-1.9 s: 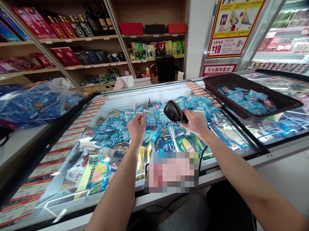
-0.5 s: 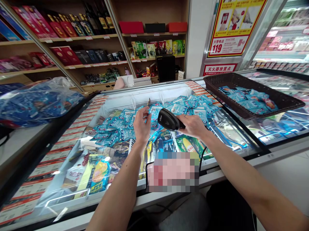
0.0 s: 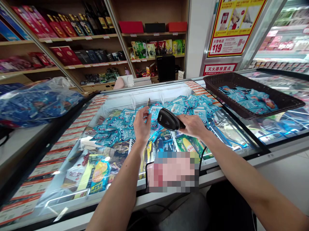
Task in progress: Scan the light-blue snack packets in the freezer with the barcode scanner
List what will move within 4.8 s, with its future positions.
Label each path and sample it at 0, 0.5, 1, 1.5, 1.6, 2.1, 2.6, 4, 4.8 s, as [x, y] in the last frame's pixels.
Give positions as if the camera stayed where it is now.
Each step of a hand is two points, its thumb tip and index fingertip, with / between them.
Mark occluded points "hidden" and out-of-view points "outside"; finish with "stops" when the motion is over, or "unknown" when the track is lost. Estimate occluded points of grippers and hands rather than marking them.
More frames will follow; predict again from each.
black handheld barcode scanner: [169, 120] [172, 115] [173, 114] [173, 115] [173, 115] [173, 115] [174, 114] [171, 117] [170, 119]
light-blue snack packet: hidden hidden hidden hidden hidden [162, 123] [161, 121] [155, 112] [155, 112]
left hand: [151, 116]/[149, 108] [156, 121]/[153, 114] [149, 121]/[150, 117] [162, 125]/[165, 116] [164, 127]/[167, 119] [166, 127]/[166, 121] [165, 125]/[161, 116] [153, 117]/[151, 112] [154, 117]/[151, 112]

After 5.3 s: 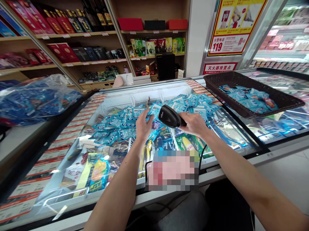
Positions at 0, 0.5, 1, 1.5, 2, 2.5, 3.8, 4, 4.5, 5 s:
black handheld barcode scanner: [170, 117] [171, 116] [173, 113] [177, 109] [177, 108] [176, 110] [173, 114] [176, 110] [178, 108] [181, 106]
light-blue snack packet: [154, 111] [154, 110] [144, 112] [136, 115] [136, 115] [136, 115] [136, 115] hidden hidden hidden
light-blue snack packet: hidden hidden hidden hidden [164, 117] [163, 118] [156, 111] [145, 112] [140, 115] hidden
left hand: [154, 116]/[151, 109] [152, 115]/[149, 108] [154, 119]/[153, 110] [151, 121]/[155, 117] [168, 123]/[167, 121] [165, 123]/[158, 116] [156, 117]/[151, 110] [146, 115]/[139, 109] [153, 121]/[155, 117] [154, 120]/[154, 112]
right hand: [178, 124]/[178, 118] [178, 124]/[178, 116] [180, 122]/[180, 115] [182, 117]/[184, 111] [181, 117]/[184, 110] [181, 118]/[183, 111] [179, 123]/[180, 116] [181, 119]/[182, 112] [183, 117]/[185, 110] [185, 115]/[189, 110]

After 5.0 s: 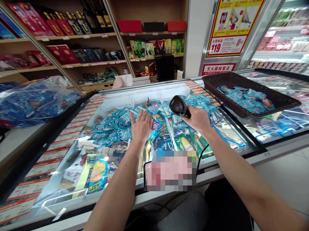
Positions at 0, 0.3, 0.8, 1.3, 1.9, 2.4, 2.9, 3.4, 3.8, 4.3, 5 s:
black handheld barcode scanner: [179, 107] [183, 102] [187, 100] [187, 100] [175, 112] [170, 117] [170, 118] [177, 109] [179, 108] stops
light-blue snack packet: hidden hidden [169, 110] [171, 108] [153, 111] [155, 110] [155, 110] [145, 113] [143, 115] hidden hidden
left hand: [152, 121]/[153, 113] [155, 121]/[157, 114] [174, 112]/[166, 107] [176, 113]/[165, 102] [151, 115]/[149, 110] [153, 115]/[151, 110] [153, 115]/[152, 110] [143, 116]/[138, 109] [157, 123]/[162, 119] [172, 125]/[174, 117] [170, 128]/[166, 118]
right hand: [183, 116]/[187, 111] [187, 111]/[191, 107] [190, 108]/[193, 106] [190, 109]/[193, 107] [180, 119]/[181, 113] [177, 124]/[177, 118] [177, 125]/[178, 119] [181, 118]/[183, 112] [184, 116]/[186, 110] stops

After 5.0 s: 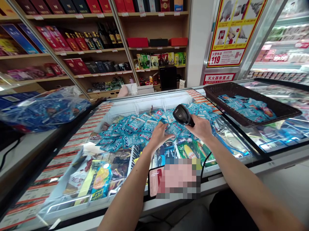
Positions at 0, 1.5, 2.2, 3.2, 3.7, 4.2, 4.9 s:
black handheld barcode scanner: [183, 116] [176, 127] [177, 124] [183, 116] [185, 114] [186, 113] [180, 119]
light-blue snack packet: [171, 130] [154, 118] [148, 120] hidden hidden hidden hidden
light-blue snack packet: hidden hidden hidden hidden hidden [169, 118] [156, 116]
left hand: [174, 135]/[170, 125] [157, 122]/[151, 120] [154, 124]/[149, 115] [159, 127]/[160, 121] [169, 124]/[169, 117] [173, 121]/[170, 122] [158, 120]/[153, 118]
right hand: [187, 124]/[190, 118] [183, 134]/[182, 127] [183, 131]/[183, 124] [187, 124]/[191, 119] [189, 122]/[193, 118] [190, 121]/[192, 117] [185, 126]/[187, 122]

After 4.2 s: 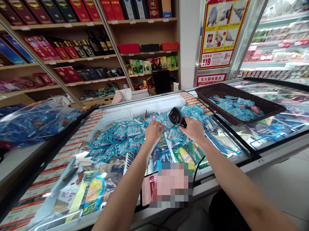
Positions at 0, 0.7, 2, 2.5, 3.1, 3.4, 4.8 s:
black handheld barcode scanner: [177, 117] [171, 123] [167, 132] [168, 129] [172, 123] stops
light-blue snack packet: [161, 123] [147, 122] [148, 123] [139, 125] hidden hidden hidden
left hand: [164, 126]/[162, 127] [150, 126]/[144, 125] [149, 127]/[148, 126] [141, 128]/[133, 121] [149, 132]/[150, 129] [145, 133]/[145, 131] [160, 125]/[157, 121]
right hand: [181, 125]/[184, 121] [176, 131]/[179, 126] [174, 138]/[173, 131] [174, 136]/[174, 129] [177, 131]/[178, 126] [177, 131]/[179, 125] [179, 128]/[181, 125]

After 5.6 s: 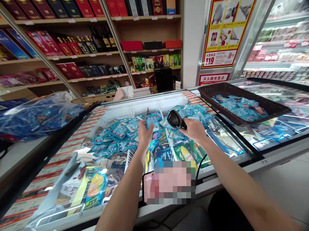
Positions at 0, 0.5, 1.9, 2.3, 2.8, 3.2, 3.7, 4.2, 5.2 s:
black handheld barcode scanner: [176, 119] [171, 128] [174, 124] [175, 121] [175, 122] [176, 120] [176, 120] [176, 121] [171, 127]
light-blue snack packet: [153, 121] [150, 122] [140, 123] hidden hidden hidden hidden hidden hidden
light-blue snack packet: hidden hidden hidden hidden hidden hidden [163, 129] [154, 123] [155, 123]
left hand: [153, 124]/[147, 121] [148, 123]/[144, 121] [142, 126]/[135, 118] [147, 129]/[150, 122] [156, 129]/[155, 125] [169, 135]/[170, 129] [165, 131]/[158, 123] [155, 126]/[142, 114] [154, 124]/[150, 118]
right hand: [181, 127]/[183, 123] [178, 135]/[177, 127] [179, 132]/[180, 126] [180, 129]/[183, 124] [180, 129]/[182, 124] [181, 128]/[183, 123] [181, 128]/[184, 123] [181, 129]/[183, 124] [177, 133]/[177, 126]

